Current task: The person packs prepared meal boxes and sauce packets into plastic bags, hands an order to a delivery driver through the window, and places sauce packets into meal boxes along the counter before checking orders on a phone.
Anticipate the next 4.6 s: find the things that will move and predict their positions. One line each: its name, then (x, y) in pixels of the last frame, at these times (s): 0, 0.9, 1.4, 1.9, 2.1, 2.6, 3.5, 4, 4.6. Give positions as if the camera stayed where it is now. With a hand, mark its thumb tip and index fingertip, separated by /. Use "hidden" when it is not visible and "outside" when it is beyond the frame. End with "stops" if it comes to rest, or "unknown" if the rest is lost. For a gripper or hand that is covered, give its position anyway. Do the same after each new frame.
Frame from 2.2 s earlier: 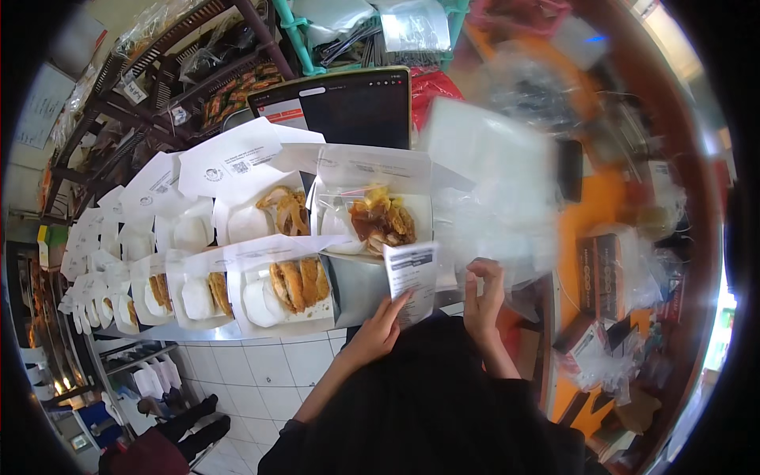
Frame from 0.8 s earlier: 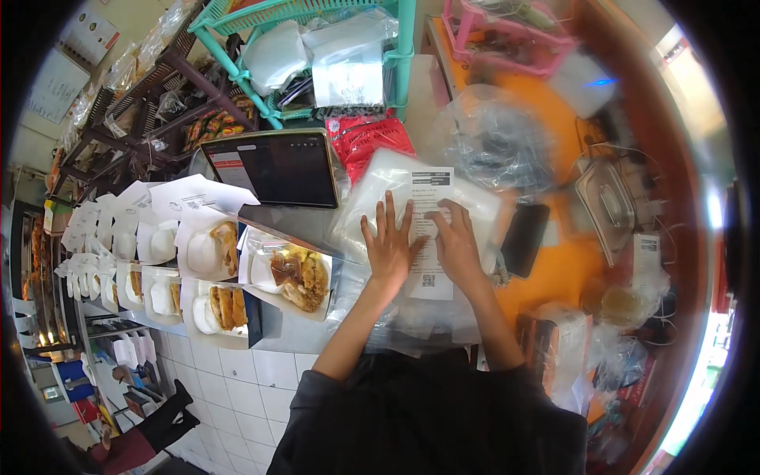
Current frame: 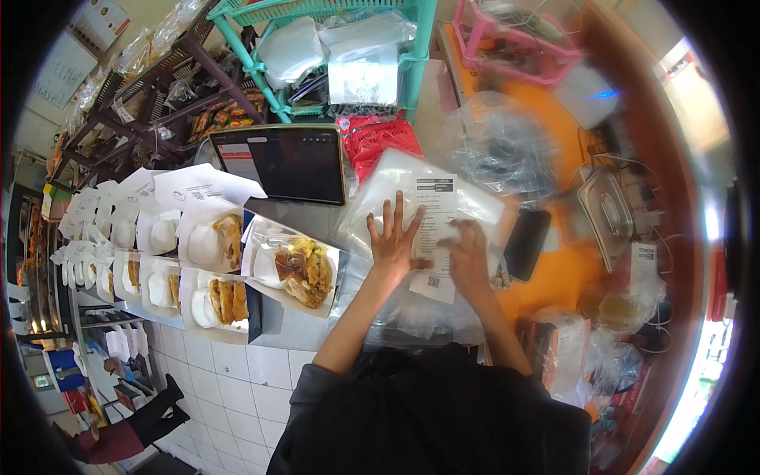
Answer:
white printed receipt: (435, 237) (408, 243) stops
orange-lidded meal box: (293, 266) (293, 266) (325, 262) (386, 248) (389, 240) (405, 252) (383, 237) (403, 248) (395, 251)
left hand: (428, 265)/(422, 203) (385, 300)/(374, 278) (362, 310)/(367, 296) (340, 243)/(335, 228) (340, 231)/(331, 213) (374, 290)/(396, 221) (322, 188)/(321, 181) (336, 261)/(344, 221) (381, 299)/(363, 230)
right hand: (452, 247)/(445, 241) (396, 256)/(405, 242) (393, 265)/(396, 241) (456, 227)/(455, 219) (454, 223)/(459, 216) (428, 284)/(429, 244) (420, 198)/(425, 171) (456, 243)/(454, 212) (440, 286)/(446, 232)

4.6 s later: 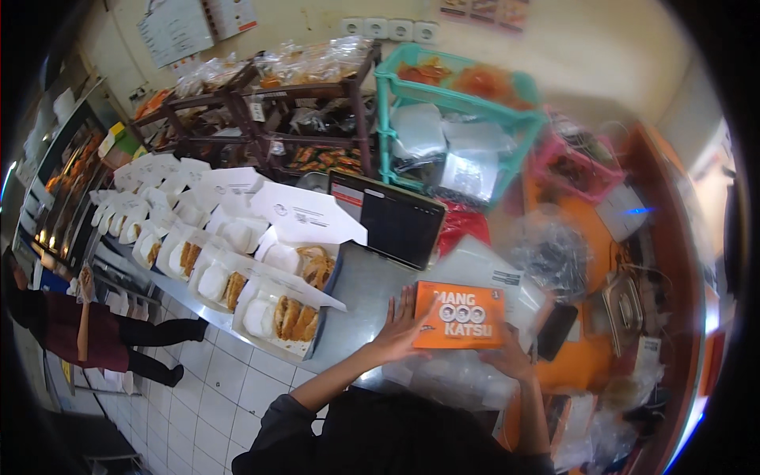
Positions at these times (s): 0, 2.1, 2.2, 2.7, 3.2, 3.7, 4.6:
white printed receipt: (507, 283) (514, 313) (513, 313) (481, 296) (428, 316) hidden hidden
orange-lidded meal box: (458, 316) (469, 298) (470, 298) (467, 291) (451, 309) hidden hidden
left hand: (432, 355)/(436, 294) (455, 311)/(481, 279) (453, 311)/(480, 280) (474, 319)/(488, 290) (480, 336)/(491, 310) unknown
right hand: (481, 354)/(496, 311) (478, 322)/(497, 300) (484, 318)/(503, 296) (511, 299)/(521, 281) (295, 174)/(289, 170) (249, 193)/(248, 192) (290, 182)/(288, 182)

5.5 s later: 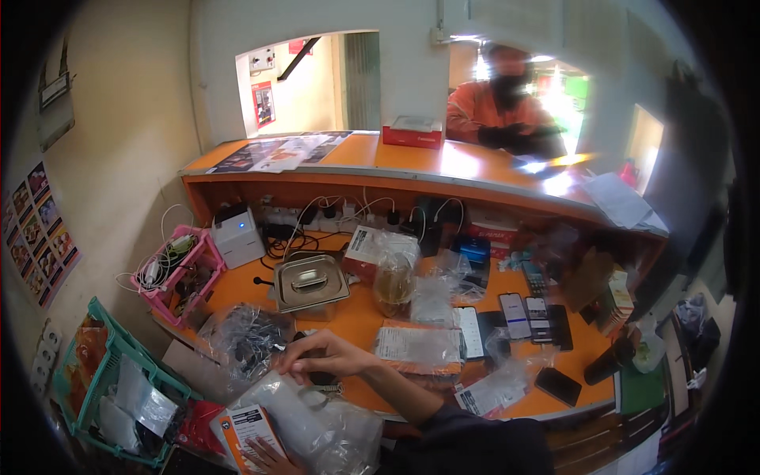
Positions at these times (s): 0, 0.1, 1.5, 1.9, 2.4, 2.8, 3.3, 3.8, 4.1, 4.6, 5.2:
white printed receipt: (258, 439) (257, 443) (254, 431) hidden hidden hidden (257, 433) (258, 432) (253, 434) (225, 385) (239, 420)
orange-lidded meal box: (249, 442) (250, 446) (253, 435) hidden hidden hidden (260, 439) (254, 441) (250, 444) (222, 397) (234, 417)
left hand: (290, 451)/(261, 438) (292, 456)/(256, 442) (294, 435)/(264, 422) unknown
right hand: (295, 367)/(282, 371) (302, 358)/(289, 361) (274, 404)/(255, 374) unknown

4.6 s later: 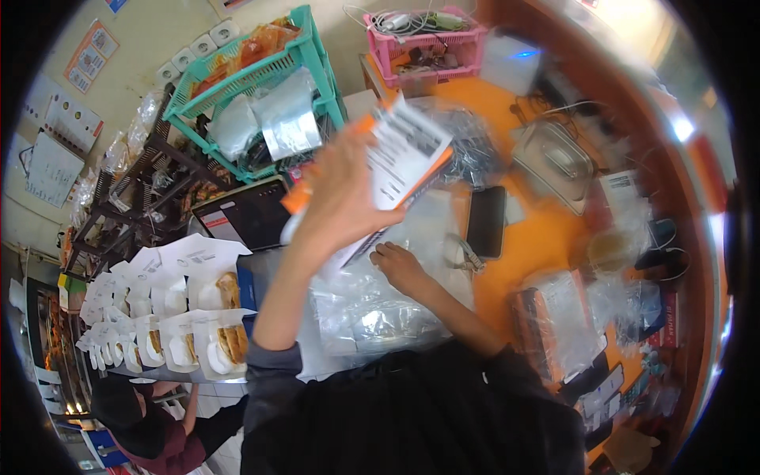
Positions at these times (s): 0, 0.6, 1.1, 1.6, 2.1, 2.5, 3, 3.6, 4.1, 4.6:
white printed receipt: (386, 172) (357, 209) stops
orange-lidded meal box: (368, 180) (355, 201) stops
clear plastic carrier bag: (380, 303) (382, 294) (452, 282) (460, 324) (397, 317) (367, 317) (282, 338) (322, 346) (347, 327) (299, 298)
left hand: (389, 205)/(363, 140) (389, 291)/(397, 282) (406, 285)/(407, 263) (366, 324)/(365, 315) (294, 329)/(340, 308) (348, 330)/(349, 326) (203, 364)/(191, 357) (274, 363)/(274, 356) (306, 365)/(328, 342) (287, 294)/(279, 285)
right hand: (373, 267)/(372, 251) (403, 266)/(399, 254) (523, 244)/(524, 229) (584, 288)/(592, 268) (511, 286)/(501, 292) (392, 327)/(405, 322) (420, 329)/(419, 330) (411, 322)/(387, 303) (400, 286)/(379, 273) (338, 314)/(336, 307)

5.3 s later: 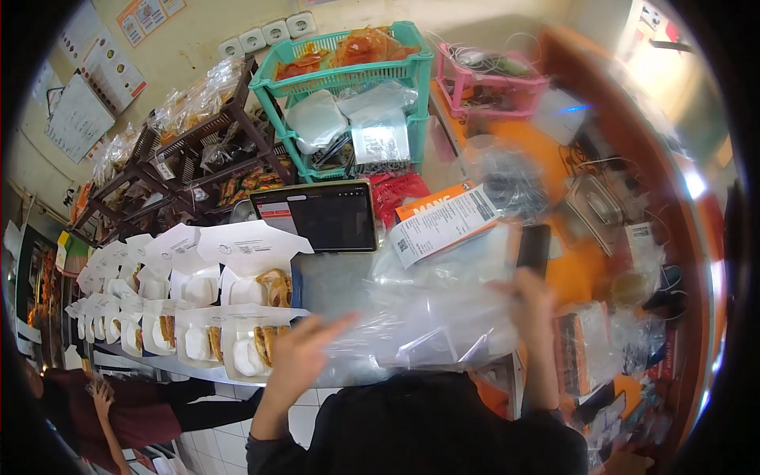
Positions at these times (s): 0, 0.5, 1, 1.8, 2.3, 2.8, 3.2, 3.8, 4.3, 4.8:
white printed receipt: (443, 226) (443, 226) (447, 223) (331, 363) (336, 362) (342, 360) stops
orange-lidded meal box: (441, 217) (441, 217) (445, 216) (327, 344) (385, 342) (343, 352) stops
clear plastic carrier bag: (427, 321) (418, 309) (400, 332) (358, 329) (383, 328) (355, 336) (356, 328) (356, 328) (353, 352) (353, 349)
thin clear plastic glove: hidden hidden hidden hidden hidden hidden hidden (358, 115) (248, 295) (315, 352)
left hand: (318, 345)/(346, 311) (328, 304)/(330, 296) (307, 384)/(299, 376) (251, 358)/(247, 332) (231, 386)/(201, 298) (222, 398)/(223, 352) (222, 314)/(225, 304) (345, 129)/(334, 121) (291, 343)/(258, 325) (241, 410)/(242, 401)
right hand: (502, 296)/(505, 293) (423, 335)/(398, 319) (447, 237)/(403, 223) (351, 364)/(326, 335) (383, 358)/(339, 345) (326, 118)/(331, 103) (340, 105)/(344, 99) (387, 100)/(391, 107) (366, 302)/(332, 305) (310, 375)/(316, 371)

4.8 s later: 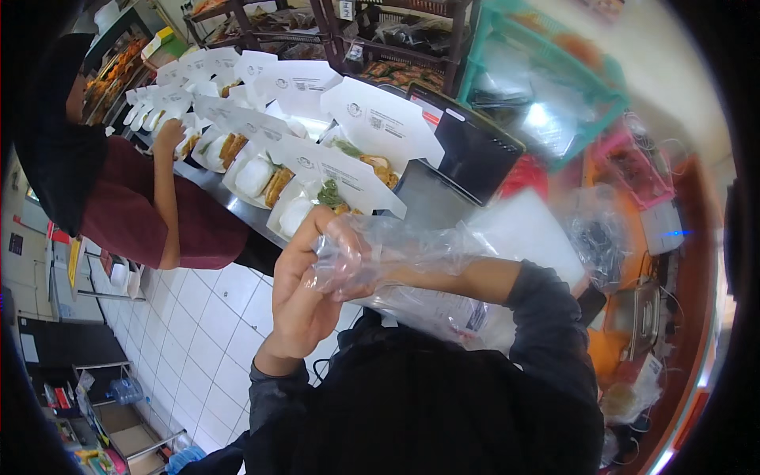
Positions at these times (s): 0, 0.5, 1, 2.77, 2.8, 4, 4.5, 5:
white printed receipt: (451, 311) (451, 311) (435, 299) hidden hidden hidden hidden hidden
orange-lidded meal box: (439, 306) (439, 306) (430, 276) (410, 267) (410, 266) (403, 263) (414, 274) (419, 273)
clear plastic carrier bag: (404, 275) (399, 266) (469, 299) (440, 305) (439, 305) (424, 294) (431, 285) (441, 265)
thin clear plastic glove: (368, 255) (383, 267) hidden hidden hidden hidden hidden hidden
left hand: (343, 251)/(341, 243) (331, 226)/(335, 196) (424, 301)/(440, 242) (414, 301)/(434, 287) (412, 299)/(432, 285) (422, 292)/(437, 276) (430, 285)/(440, 269) (429, 280)/(438, 266)
right hand: (350, 272)/(355, 273) (383, 275)/(385, 274) (475, 294)/(488, 255) (398, 119)/(394, 120) (396, 121)/(394, 123) (500, 130)/(498, 131) (456, 276)/(456, 266) (457, 280)/(464, 262)

